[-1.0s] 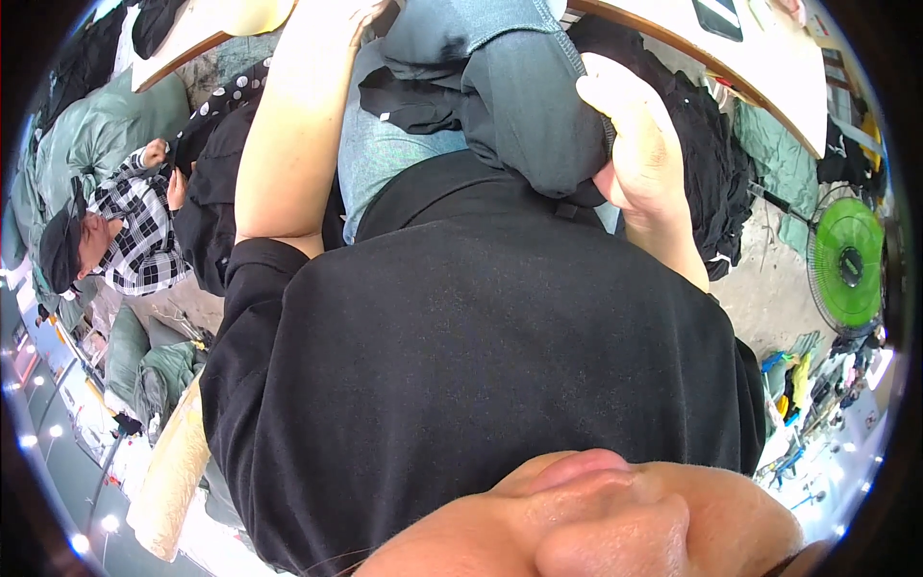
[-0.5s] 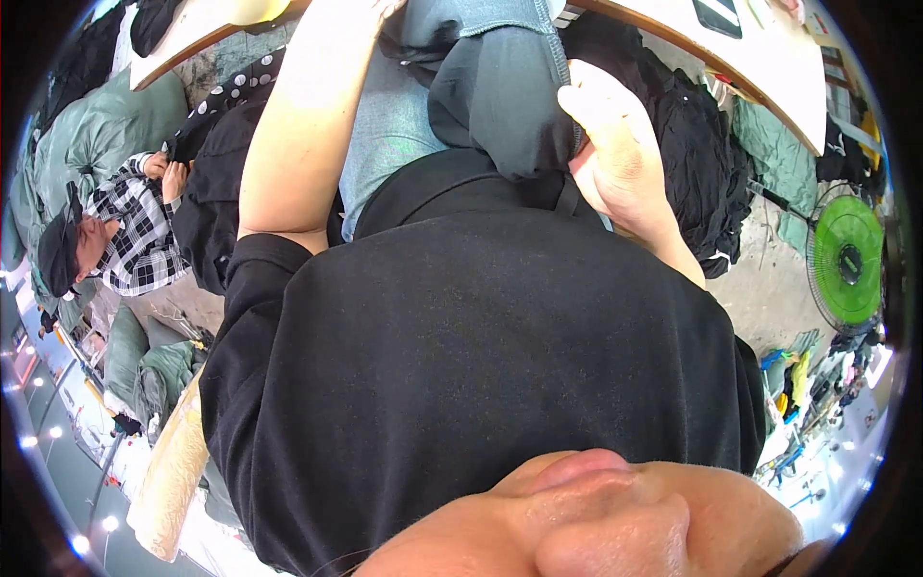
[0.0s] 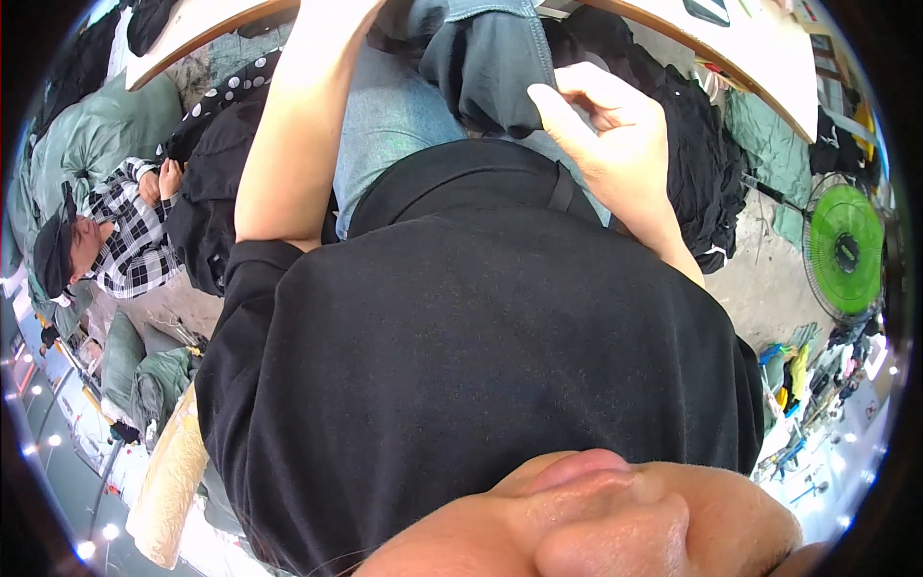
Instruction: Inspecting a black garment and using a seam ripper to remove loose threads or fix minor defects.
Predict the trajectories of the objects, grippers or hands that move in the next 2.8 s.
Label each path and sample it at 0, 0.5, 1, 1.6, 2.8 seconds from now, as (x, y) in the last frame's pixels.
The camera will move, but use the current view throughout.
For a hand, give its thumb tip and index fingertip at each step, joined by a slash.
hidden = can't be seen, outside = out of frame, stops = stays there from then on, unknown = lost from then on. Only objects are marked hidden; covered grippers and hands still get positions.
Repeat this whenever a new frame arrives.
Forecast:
black garment: (483, 58) (453, 83) (425, 103) (445, 153) (546, 74)
orange-handled seam ripper: hidden (411, 92) (407, 165) (424, 103) hidden
left hand: outside (396, 120)/(413, 105) (411, 178)/(402, 151) (435, 111)/(463, 100) outside
right hand: (534, 100)/(538, 97) (443, 142)/(454, 140) (425, 171)/(420, 161) (486, 211)/(499, 207) (731, 85)/(697, 42)

